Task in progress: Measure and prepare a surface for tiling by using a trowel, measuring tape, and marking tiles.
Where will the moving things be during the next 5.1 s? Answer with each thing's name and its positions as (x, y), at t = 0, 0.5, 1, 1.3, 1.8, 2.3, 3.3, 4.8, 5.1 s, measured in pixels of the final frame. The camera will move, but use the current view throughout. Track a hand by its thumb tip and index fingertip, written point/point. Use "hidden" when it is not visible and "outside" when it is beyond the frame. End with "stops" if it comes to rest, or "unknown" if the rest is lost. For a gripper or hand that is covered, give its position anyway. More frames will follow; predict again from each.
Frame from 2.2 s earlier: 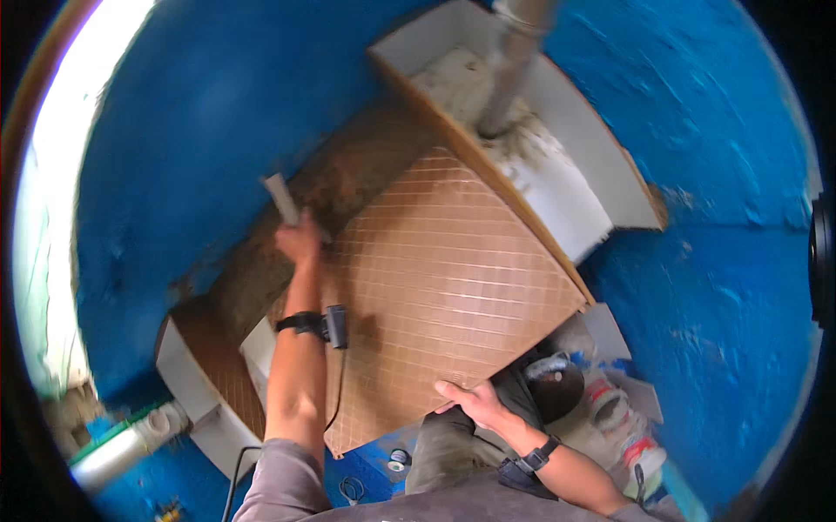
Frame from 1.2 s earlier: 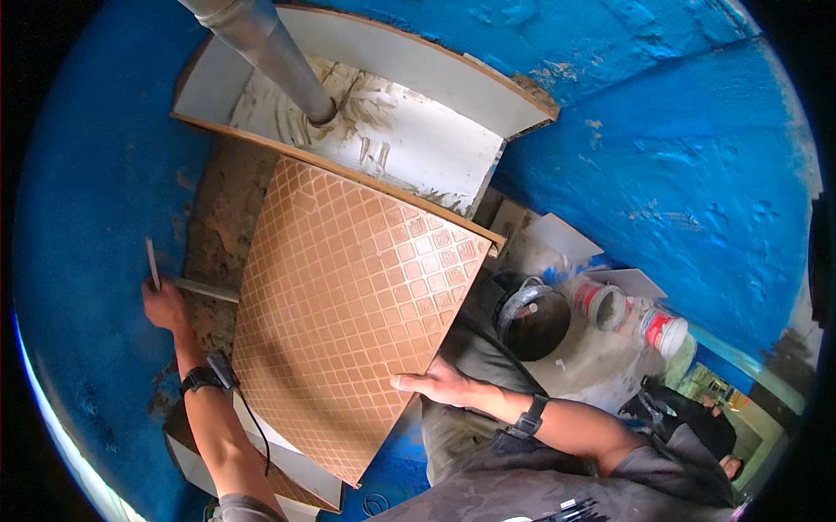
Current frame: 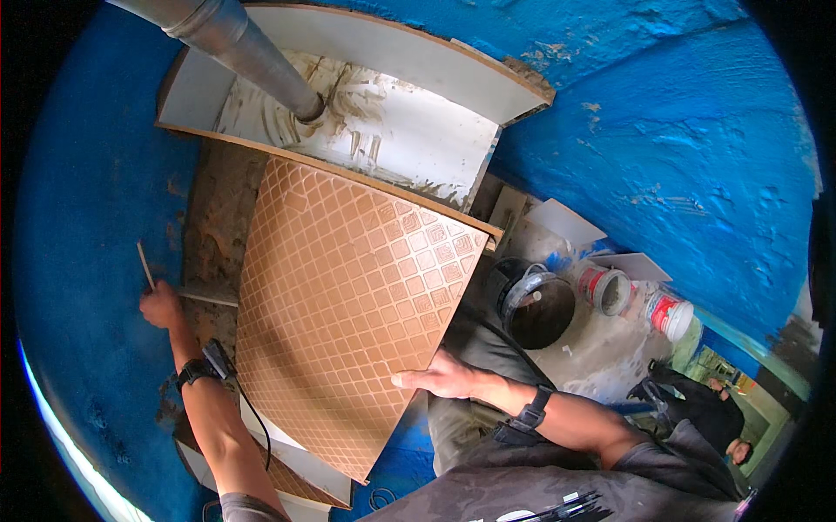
brown tile with grid-patterned back: (350, 307) (353, 305) (349, 311) (337, 339) (339, 355) (342, 333) (344, 315) (323, 338) (323, 338)
short pale tile strip: (146, 266) (146, 265) (152, 246) (150, 251) (146, 257) (143, 264) (154, 262) (252, 218) outside
narrow grey tile strip: (209, 296) (209, 294) (209, 293) (225, 299) (211, 301) (199, 303) stops
left hand: (159, 285)/(154, 289) (159, 283)/(157, 287) (170, 259)/(167, 273) (158, 254)/(157, 264) (158, 264)/(151, 270) (164, 265)/(156, 279) (162, 272)/(157, 278) (222, 291)/(218, 290) (355, 137)/(339, 130)
right hand: (398, 381)/(387, 363) (399, 381)/(387, 361) (412, 367)/(402, 340) (415, 355)/(403, 330) (406, 362)/(393, 338) (405, 371)/(392, 349) (409, 373)/(398, 353) (436, 419)/(448, 415) (521, 359)/(515, 354)

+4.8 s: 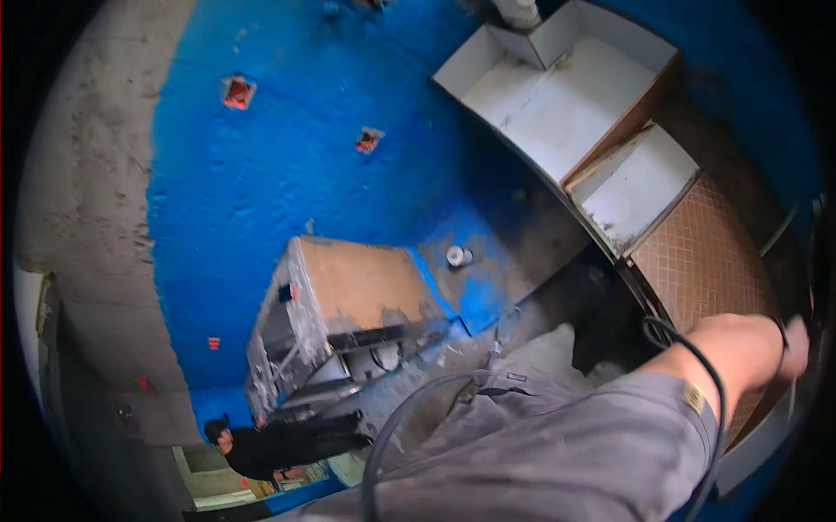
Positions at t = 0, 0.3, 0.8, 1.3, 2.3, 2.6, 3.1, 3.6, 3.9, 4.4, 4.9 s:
measuring tape: hidden hidden hidden hidden hidden hidden (324, 323) (362, 369) (406, 415) outside (697, 365)
right hand: (686, 416)/(677, 419) (662, 486)/(660, 480) (659, 484)/(654, 475) (636, 478)/(631, 475) (500, 395)/(493, 393) (489, 401)/(488, 397) (387, 373)/(390, 370) (352, 401)/(349, 401) (334, 463)/(328, 462) outside/(545, 513) (692, 351)/(688, 367)

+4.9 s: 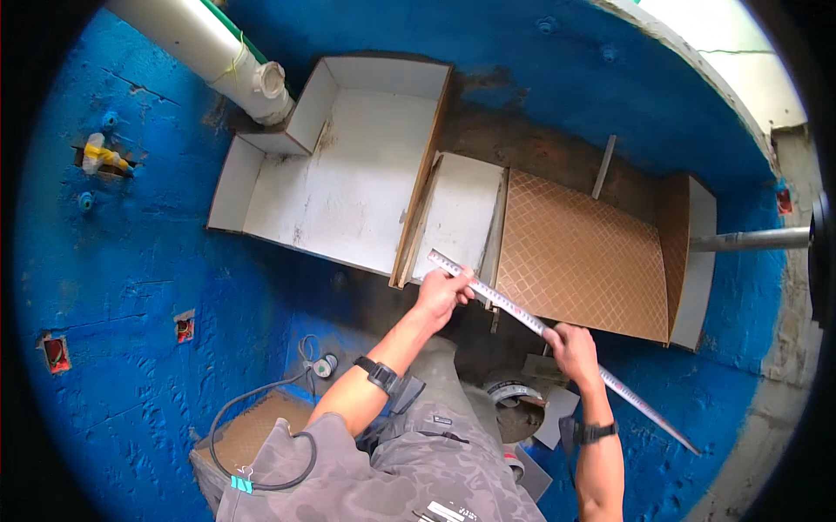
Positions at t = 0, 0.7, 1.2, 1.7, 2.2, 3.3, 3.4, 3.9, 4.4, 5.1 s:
measuring tape: (568, 345) (579, 329) (577, 330) (578, 330) (576, 333) (574, 336) (573, 336) (573, 335) (584, 398) (509, 430)
left hand: (468, 271)/(475, 278) (431, 258)/(442, 261) (428, 259)/(439, 263) (430, 259)/(440, 264) (430, 261)/(440, 265) (427, 259)/(439, 263) (427, 260)/(438, 264) (429, 261)/(439, 265) (463, 262)/(471, 271) (494, 262)/(496, 272)
right hand: (549, 332)/(556, 339) (530, 293)/(541, 301) (533, 291)/(539, 300) (531, 291)/(540, 299) (533, 293)/(540, 301) (535, 294)/(537, 300) (536, 294)/(537, 300) (535, 293)/(538, 300) (550, 347)/(559, 358) (513, 482)/(507, 487)

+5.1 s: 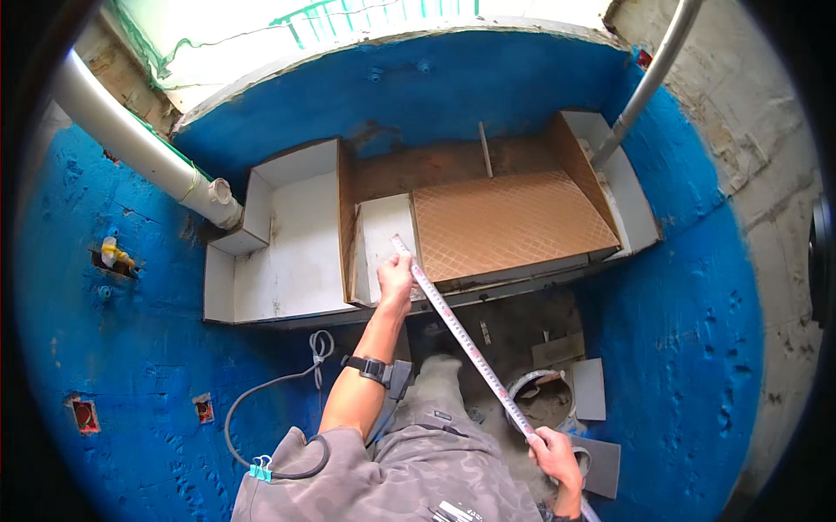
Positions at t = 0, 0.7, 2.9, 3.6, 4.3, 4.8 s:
measuring tape: (494, 381) (508, 264) hidden hidden hidden hidden
left hand: (407, 252)/(414, 260) (459, 261)/(457, 251) (602, 502)/(606, 496) outside outside outside
right hand: (533, 434)/(532, 442) (532, 311)/(536, 323) outside outside outside unknown

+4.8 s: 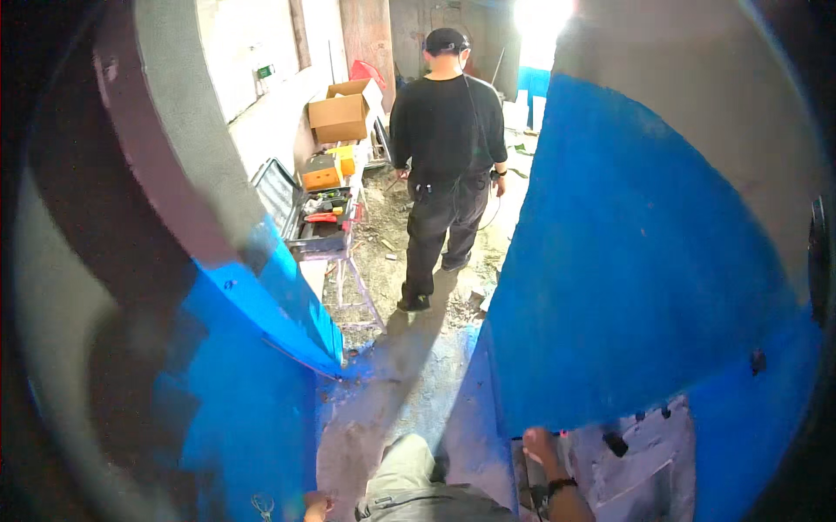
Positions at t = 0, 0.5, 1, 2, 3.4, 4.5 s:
left hand: (334, 488)/(333, 490) (374, 322)/(374, 326) (407, 224)/(408, 229) (478, 129)/(478, 131) (504, 137)/(504, 137) (495, 144)/(493, 142)
right hand: (532, 439)/(532, 441) (494, 292)/(496, 299) (504, 212)/(508, 219) (543, 182)/(543, 186) (531, 110)/(531, 110) (491, 124)/(491, 124)

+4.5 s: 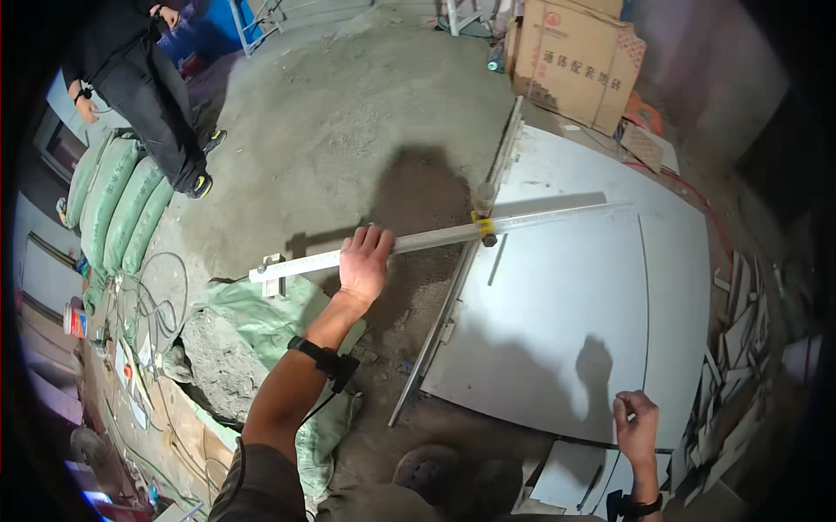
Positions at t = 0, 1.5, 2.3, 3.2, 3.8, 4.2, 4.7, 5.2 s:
rectangular white tile: (675, 320) (610, 314) (590, 357) (557, 366) stops
left hand: (383, 253)/(389, 238) (538, 358)/(525, 315) (508, 381)/(502, 351) (463, 388)/(449, 369) (461, 337)/(434, 314) (460, 336)/(437, 316) (420, 286)/(403, 283) (468, 379)/(454, 366)
right hand: (621, 403)/(621, 399) (678, 351)/(695, 352) (665, 390)/(685, 382) (645, 392)/(666, 382) (653, 393)/(664, 384) (654, 392)/(667, 380) stops

